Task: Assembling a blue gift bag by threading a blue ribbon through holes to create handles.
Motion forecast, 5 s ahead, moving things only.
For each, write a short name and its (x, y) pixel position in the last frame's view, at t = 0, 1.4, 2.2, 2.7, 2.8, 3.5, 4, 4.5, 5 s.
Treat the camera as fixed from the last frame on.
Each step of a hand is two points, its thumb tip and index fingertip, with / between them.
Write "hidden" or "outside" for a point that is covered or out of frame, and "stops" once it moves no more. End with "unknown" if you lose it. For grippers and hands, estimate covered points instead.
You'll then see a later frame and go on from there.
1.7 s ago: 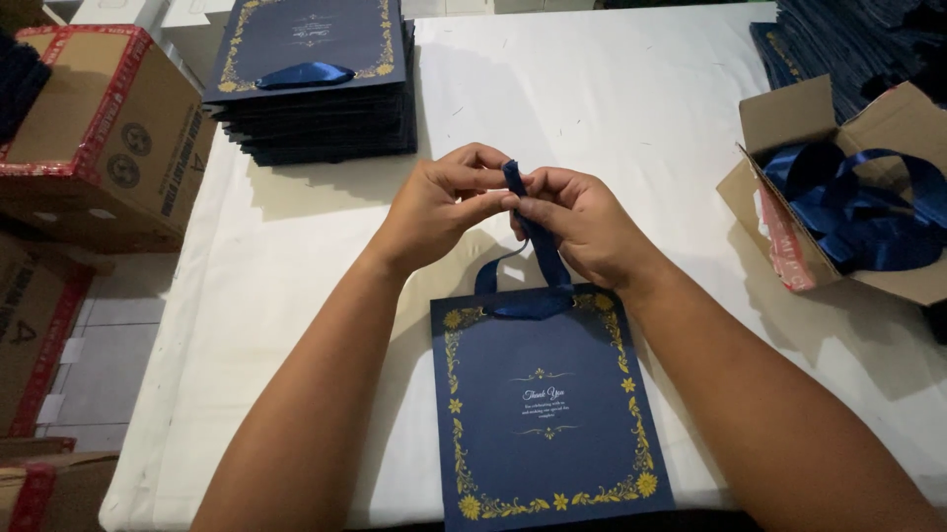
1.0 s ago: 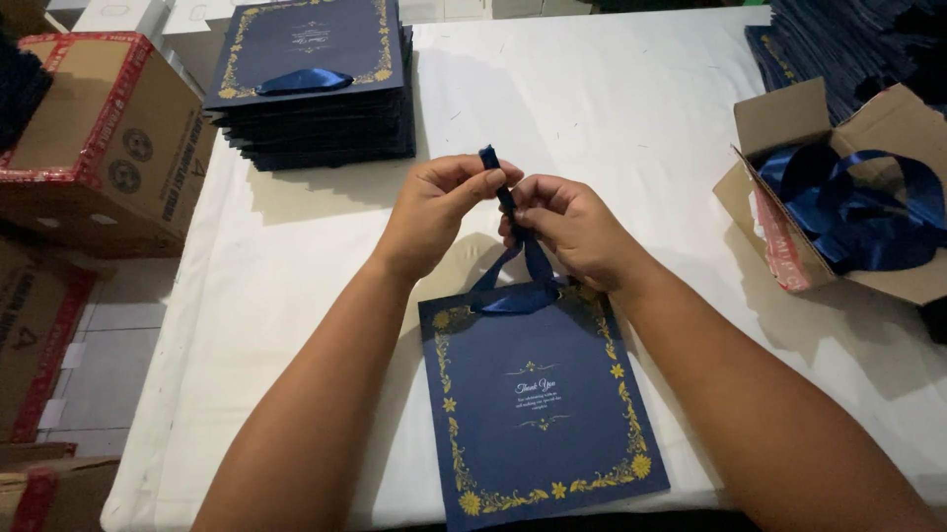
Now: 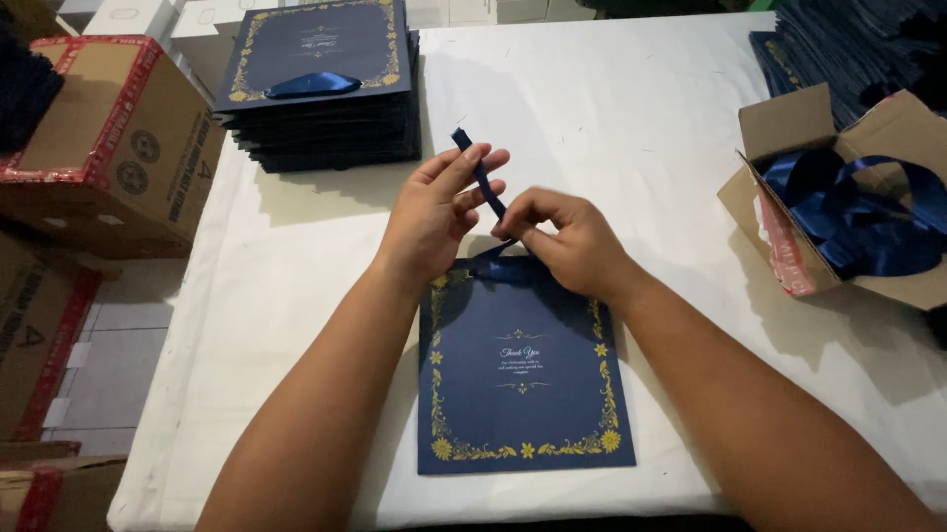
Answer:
navy gift bag with gold floral border: (522, 365) (505, 344) (514, 342) stops
blue satin ribbon: (503, 222) (488, 233) (498, 215) (499, 211) (502, 213) (504, 213) (512, 218) stops
left hand: (476, 146)/(484, 145) (480, 241)/(477, 132) (496, 209)/(501, 96) (498, 193)/(474, 86) (498, 197)/(491, 90) (494, 197)/(513, 108) (502, 193)/(490, 108) (497, 206)/(502, 105) (500, 207)/(524, 108)
right hand: (511, 225)/(503, 226) (481, 227)/(484, 232) (519, 206)/(512, 217) (509, 214)/(510, 223) (512, 216)/(514, 225) (524, 215)/(518, 213) (521, 195)/(523, 193) (512, 206)/(523, 195) (524, 208)/(525, 205)

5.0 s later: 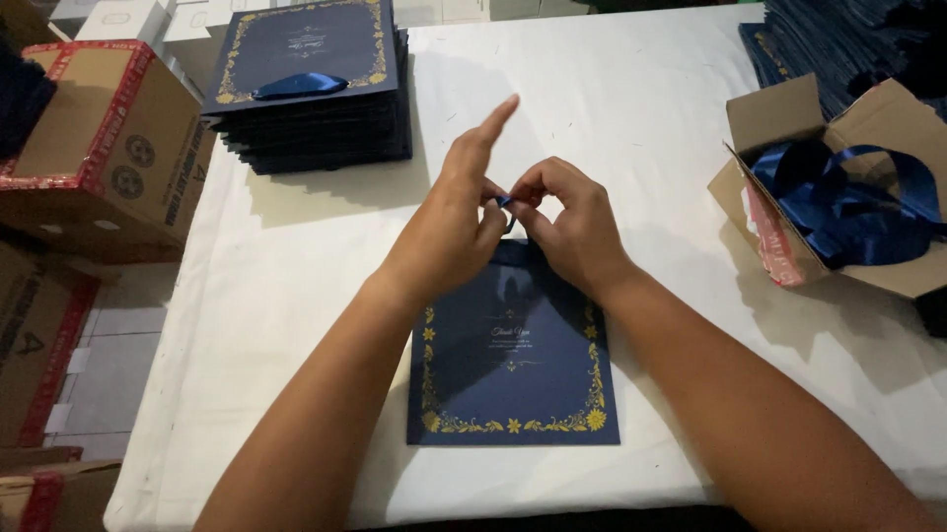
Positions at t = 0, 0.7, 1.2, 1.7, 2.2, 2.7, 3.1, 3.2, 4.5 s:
blue satin ribbon: (506, 211) (510, 216) (501, 217) (506, 207) (510, 203) (519, 195) (533, 208) (533, 208) (527, 202)
left hand: (490, 202)/(511, 102) (510, 204)/(512, 192) (497, 192)/(502, 192) (496, 176)/(498, 179) (497, 176)/(501, 179) (513, 205)/(523, 158) (516, 206)/(524, 200) (515, 207)/(523, 201) (522, 212)/(527, 211)
right hand: (515, 203)/(516, 200) (524, 199)/(525, 197) (511, 204)/(514, 201) (509, 208)/(503, 207) (517, 198)/(506, 203) (516, 188)/(515, 195) (530, 177)/(536, 196) (529, 178)/(537, 195) (509, 202)/(522, 188)

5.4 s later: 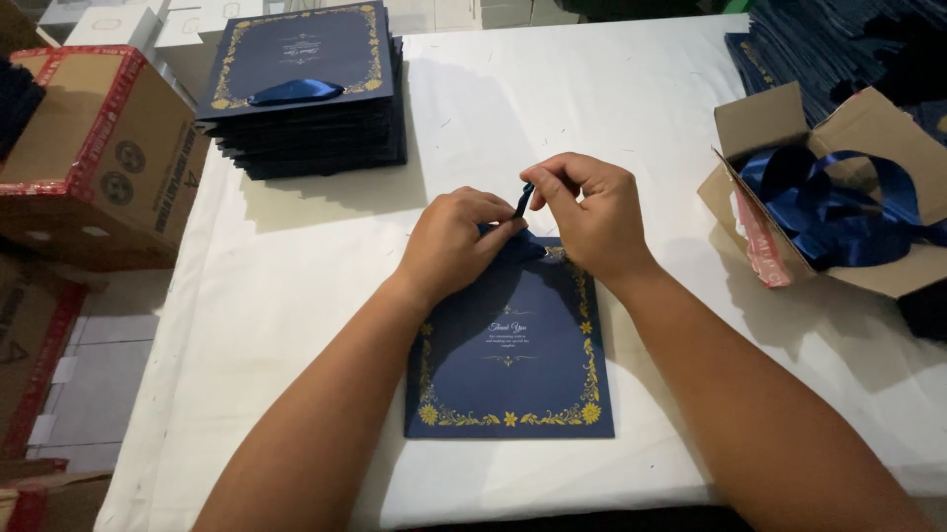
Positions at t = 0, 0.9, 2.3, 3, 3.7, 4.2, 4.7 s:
navy gift bag with gold floral border: (507, 335) (516, 340) (627, 387) (601, 347) (613, 302) (583, 308) (565, 330)
blue satin ribbon: (519, 222) (538, 186) (546, 353) (566, 350) (567, 303) hidden hidden
left hand: (515, 225)/(521, 220) (503, 227)/(495, 214) (504, 458)/(527, 458) (501, 388)/(515, 379) (499, 284)/(499, 287) (420, 180)/(407, 138) (562, 313)/(563, 242)
right hand: (535, 168)/(525, 199) (581, 140)/(578, 149) (605, 523)/(568, 357) (677, 362)/(673, 336) (691, 359)/(800, 204) (691, 381)/(662, 329) (795, 214)/(806, 169)

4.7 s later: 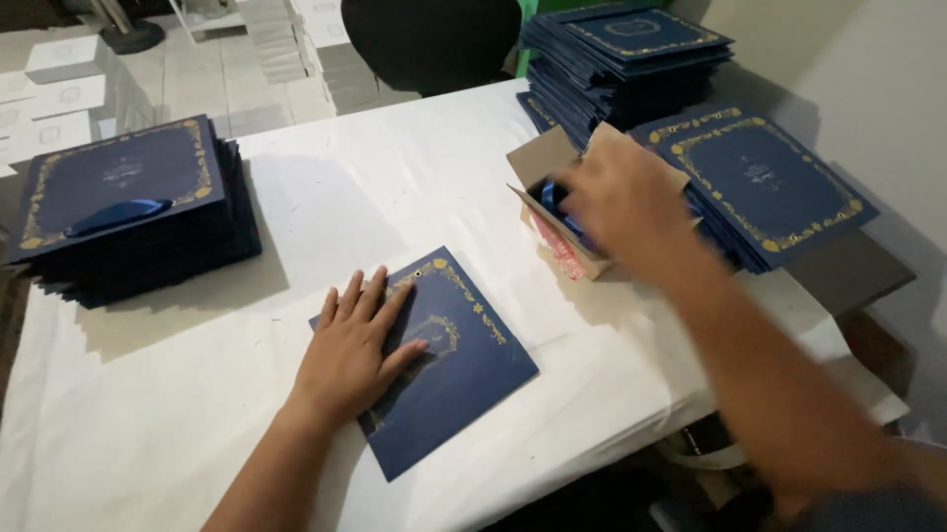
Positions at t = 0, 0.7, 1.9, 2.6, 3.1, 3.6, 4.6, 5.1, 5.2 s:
blue satin ribbon: (556, 198) (432, 112) (499, 349) (553, 321) (557, 318) (543, 322) stops
left hand: (426, 346)/(414, 284) (405, 408)/(319, 283) (368, 322)/(389, 299) (374, 312)/(371, 305) (379, 323)/(386, 323) (347, 306)/(352, 283) (358, 308)/(358, 286) (367, 313)/(367, 295) (369, 312)/(368, 297)
right hand: (573, 219)/(568, 186) (423, 264)/(406, 243) (547, 389)/(557, 370) (373, 306)/(363, 294) (386, 309)/(384, 313) (383, 293)/(385, 304) (380, 307)/(384, 316) stops

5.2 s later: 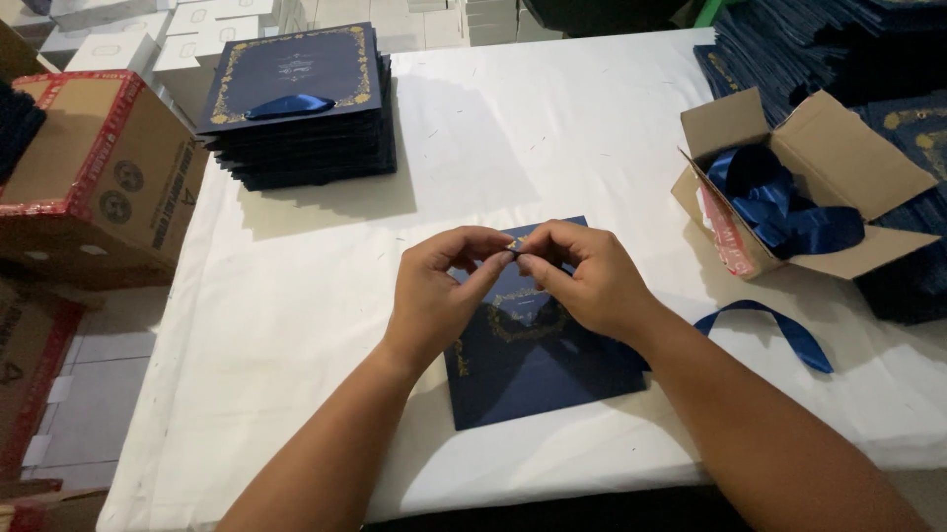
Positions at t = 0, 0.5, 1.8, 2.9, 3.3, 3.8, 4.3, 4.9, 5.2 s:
navy gift bag with gold floral border: (536, 327) (536, 327) (536, 327) (536, 327) (536, 327) (534, 335) (526, 346) stops
blue satin ribbon: (710, 318) (710, 317) (709, 317) (707, 316) (709, 309) (656, 347) (637, 356) stops
left hand: (506, 255)/(509, 239) (508, 264)/(514, 248) (500, 277)/(510, 266) (497, 269)/(504, 278) (511, 236)/(513, 243) (526, 238)/(526, 227) (525, 247)/(521, 235) (498, 240)/(527, 243) (515, 247)/(532, 244)
right hand: (520, 259)/(515, 265) (527, 262)/(523, 274) (519, 263)/(513, 276) (516, 271)/(513, 275) (530, 247)/(537, 252) (567, 220)/(574, 223) (543, 244)/(553, 251) (538, 243)/(546, 252) (535, 242)/(546, 253)

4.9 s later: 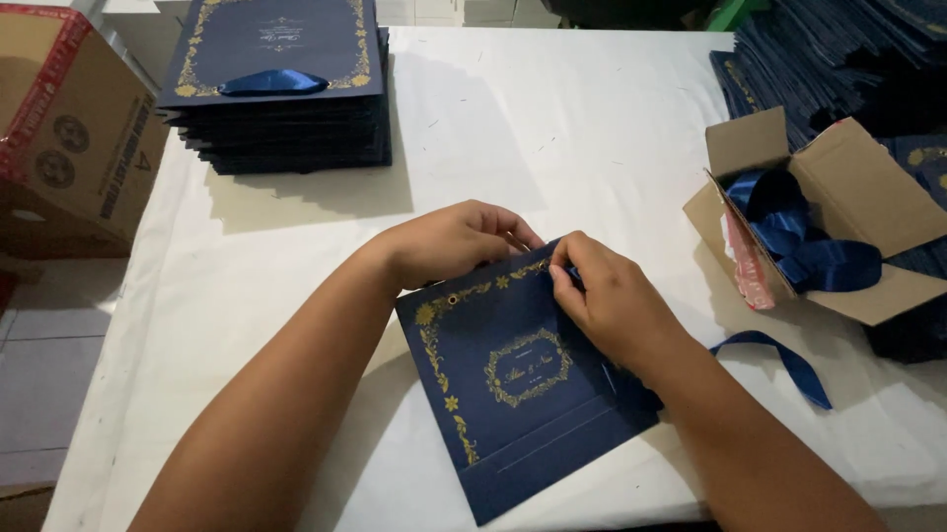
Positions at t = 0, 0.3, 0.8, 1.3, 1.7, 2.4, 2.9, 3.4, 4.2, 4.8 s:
navy gift bag with gold floral border: (530, 377) (535, 384) (538, 386) (537, 396) (535, 396) (541, 399) (541, 407) (540, 409) (548, 412) (540, 415)
blue satin ribbon: (651, 399) (653, 402) (711, 353) (651, 392) (610, 369) (578, 238) (487, 220) (448, 223) (486, 228) (535, 258)
left hand: (510, 259)/(541, 263) (528, 268)/(548, 266) (529, 273)/(543, 266) (514, 247)/(532, 221) (471, 204)/(474, 157) (575, 242)/(569, 245) (469, 119)/(474, 99) (352, 183)/(360, 135) (439, 247)/(457, 180) (572, 384)/(568, 249)
right hand: (553, 265)/(559, 273) (551, 264)/(561, 275) (544, 272)/(560, 283) (526, 308)/(553, 258) (545, 295)/(570, 261) (584, 240)/(596, 235) (530, 288)/(527, 237) (546, 275)/(520, 255) (557, 251)/(530, 215) (559, 242)/(540, 194)

